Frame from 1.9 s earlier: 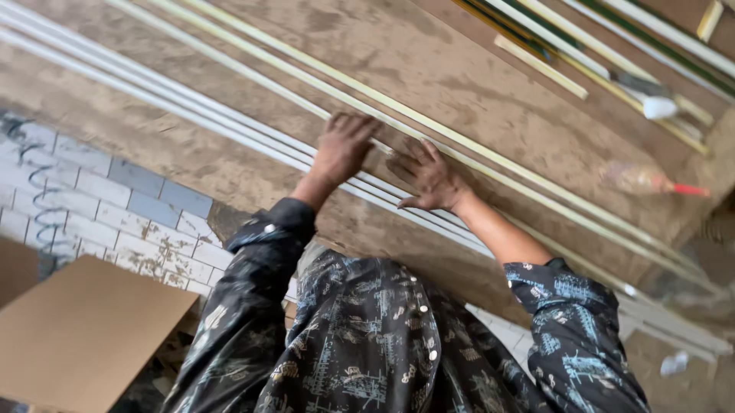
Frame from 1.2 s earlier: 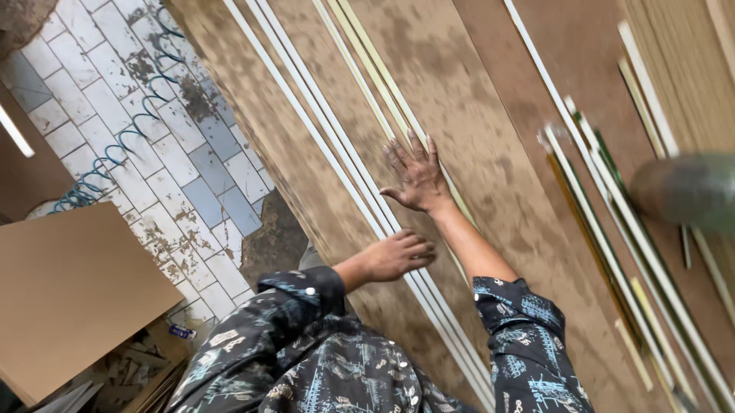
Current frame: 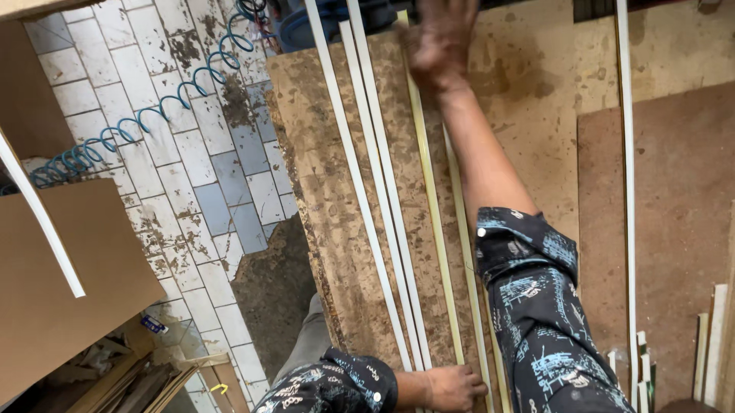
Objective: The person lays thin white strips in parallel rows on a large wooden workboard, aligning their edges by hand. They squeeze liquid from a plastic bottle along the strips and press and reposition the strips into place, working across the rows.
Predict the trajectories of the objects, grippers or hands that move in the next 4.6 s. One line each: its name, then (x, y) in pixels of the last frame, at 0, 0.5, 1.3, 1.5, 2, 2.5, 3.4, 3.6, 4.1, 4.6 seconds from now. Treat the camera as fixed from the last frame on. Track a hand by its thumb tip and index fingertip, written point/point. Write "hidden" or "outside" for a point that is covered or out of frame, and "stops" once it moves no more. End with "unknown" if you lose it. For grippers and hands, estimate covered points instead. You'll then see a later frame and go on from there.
long thin pale yellow strip: (461, 360) (442, 343) outside stops
left hand: (461, 411)/(458, 398) (440, 384)/(441, 380) (464, 401)/(475, 400) outside outside outside outside outside outside outside
right hand: (388, 24)/outside (541, 265)/(517, 227) outside outside outside outside outside outside outside outside

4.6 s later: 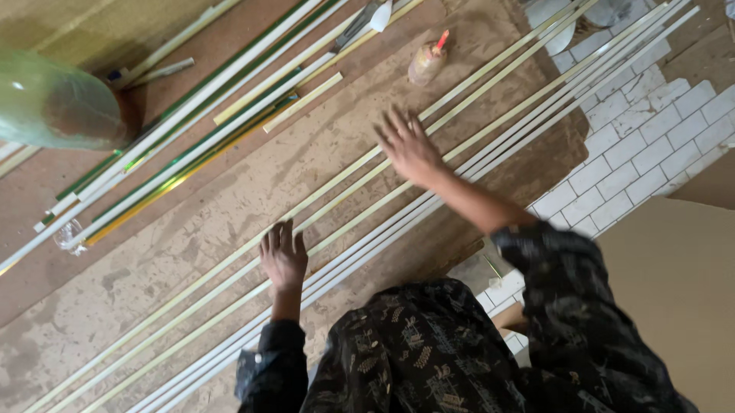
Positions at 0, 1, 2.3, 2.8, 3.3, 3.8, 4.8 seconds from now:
plastic glue bottle with red nozzle: (427, 63) (409, 78) outside outside outside outside (122, 405)
left hand: (300, 232)/(290, 219) (287, 249)/(271, 234) (243, 344)/(220, 326) (235, 349)/(206, 325) (237, 343)/(210, 322) (236, 340)/(211, 316) (224, 373)/(201, 370)
right hand: (389, 156)/(377, 125) (408, 86)/(415, 67) outside/(26, 391) outside outside outside (167, 375)/(145, 354)

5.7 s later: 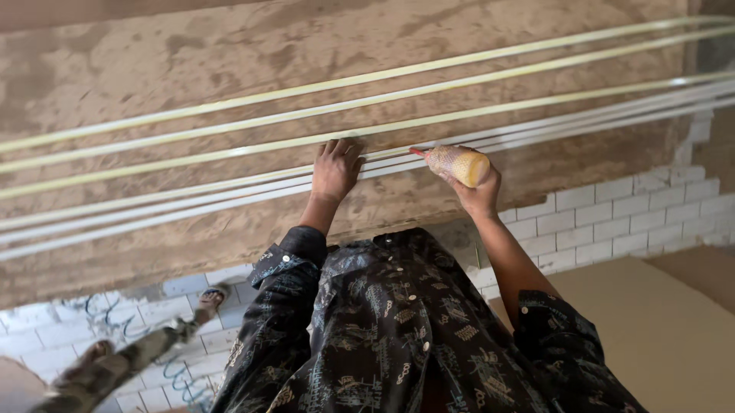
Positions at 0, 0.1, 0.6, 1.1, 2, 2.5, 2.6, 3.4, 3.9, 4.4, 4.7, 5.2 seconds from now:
plastic glue bottle with red nozzle: (457, 164) (476, 165) (559, 157) (619, 149) (630, 157) (494, 172) (488, 172) (572, 165) (619, 153) (599, 157) (597, 167) (682, 148)
long thin white strip: (370, 156) (370, 156) (370, 156) (370, 156) (346, 172) (375, 160) (391, 155) (394, 158) (369, 167) (439, 147) (455, 154) (457, 150)
left hand: (363, 160)/(362, 146) (373, 159)/(374, 146) (382, 161)/(387, 148) (359, 167)/(362, 159) (205, 200)/(205, 180) (370, 165)/(373, 148) (394, 160)/(395, 144) (368, 166)/(372, 155) (279, 188)/(283, 178) (462, 148)/(470, 133) (473, 151)/(484, 134) (469, 150)/(481, 134)
right hand: (444, 171)/(462, 152) (461, 172)/(481, 154) (540, 157)/(565, 151) (606, 139)/(636, 143) (635, 141)/(633, 152) (489, 173)/(495, 169) (483, 174)/(489, 169) (568, 159)/(570, 164) (621, 142)/(624, 152) (597, 148)/(601, 154) (592, 159)/(597, 166) (690, 135)/(686, 148)

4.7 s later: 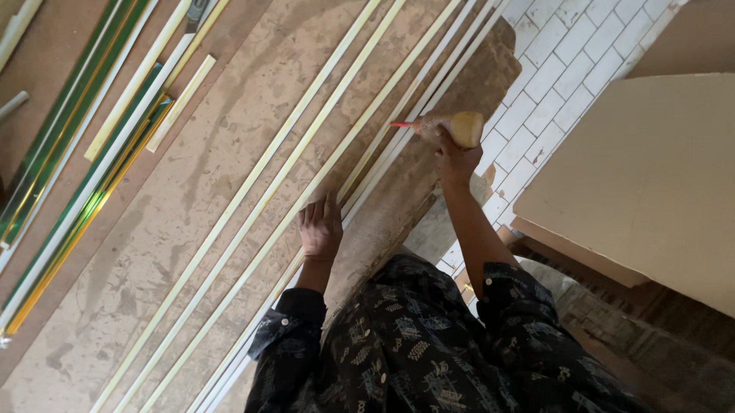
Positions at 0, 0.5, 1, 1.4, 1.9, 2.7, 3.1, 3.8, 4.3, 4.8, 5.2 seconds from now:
plastic glue bottle with red nozzle: (449, 128) (511, 49) (529, 14) (419, 136) (269, 69) (276, 73) stops
long thin white strip: (327, 218) (326, 214) (326, 209) (321, 217) (302, 242) (310, 232) (312, 229) (312, 230) (310, 232) (308, 231) (284, 260)
left hand: (338, 204)/(332, 187) (334, 206)/(329, 190) (333, 206)/(329, 191) (332, 213)/(328, 193) (313, 234)/(308, 222) (305, 243)/(301, 232) (304, 247)/(300, 237) (303, 243)/(299, 233) (305, 241)/(302, 231) (307, 236)/(302, 223) (275, 282)/(269, 269)
right hand: (439, 126)/(453, 122) (504, 34)/(517, 39) outside (420, 131)/(420, 126) (281, 56)/(252, 80) (424, 16)/outside (419, 17)/outside (412, 28)/(459, 3) (393, 73)/(433, 36) (346, 163)/(378, 120) (382, 142)/(389, 99)

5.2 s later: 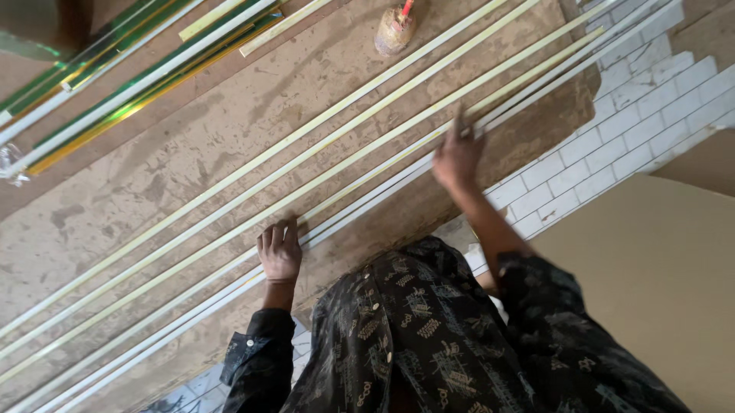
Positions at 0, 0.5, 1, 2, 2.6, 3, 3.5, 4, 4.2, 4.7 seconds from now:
long thin white strip: (310, 213) (325, 200) (332, 198) (278, 221) (270, 229) (277, 222) (281, 217) (244, 229) (236, 233) (129, 310)
left hand: (292, 231)/(293, 217) (319, 214)/(316, 202) (330, 207)/(323, 195) (269, 240)/(261, 227) (270, 238)/(261, 227) (269, 239)/(261, 228) (281, 226)/(273, 216) (254, 231)/(251, 225) (258, 226)/(249, 208) (150, 347)/(129, 342)
right hand: (440, 140)/(467, 101) (408, 155)/(436, 117) (376, 202)/(364, 167) (450, 173)/(406, 150) (330, 247)/(280, 220) (438, 179)/(399, 148) (345, 235)/(297, 215) (350, 212)/(312, 196) (318, 230)/(279, 217) (142, 326)/(101, 323)

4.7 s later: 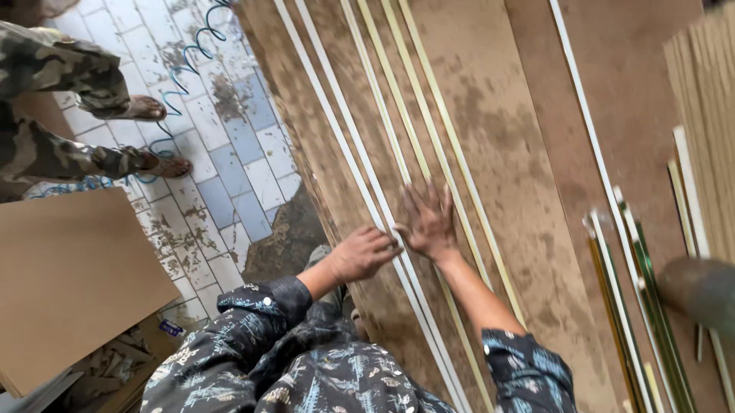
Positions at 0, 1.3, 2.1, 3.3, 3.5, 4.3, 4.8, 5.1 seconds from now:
long thin white strip: (431, 250) (433, 270) (457, 310) (450, 341) (456, 353) (452, 341) (452, 319) (456, 306)
left hand: (386, 258)/(402, 250) (459, 337)/(458, 332) (462, 344)/(461, 338) (446, 341)/(461, 339) (449, 342)/(462, 343) (432, 284)/(443, 288) (425, 260)/(440, 258) (418, 303)/(427, 271)
right hand: (392, 227)/(403, 189) (321, 92)/(341, 38) unknown

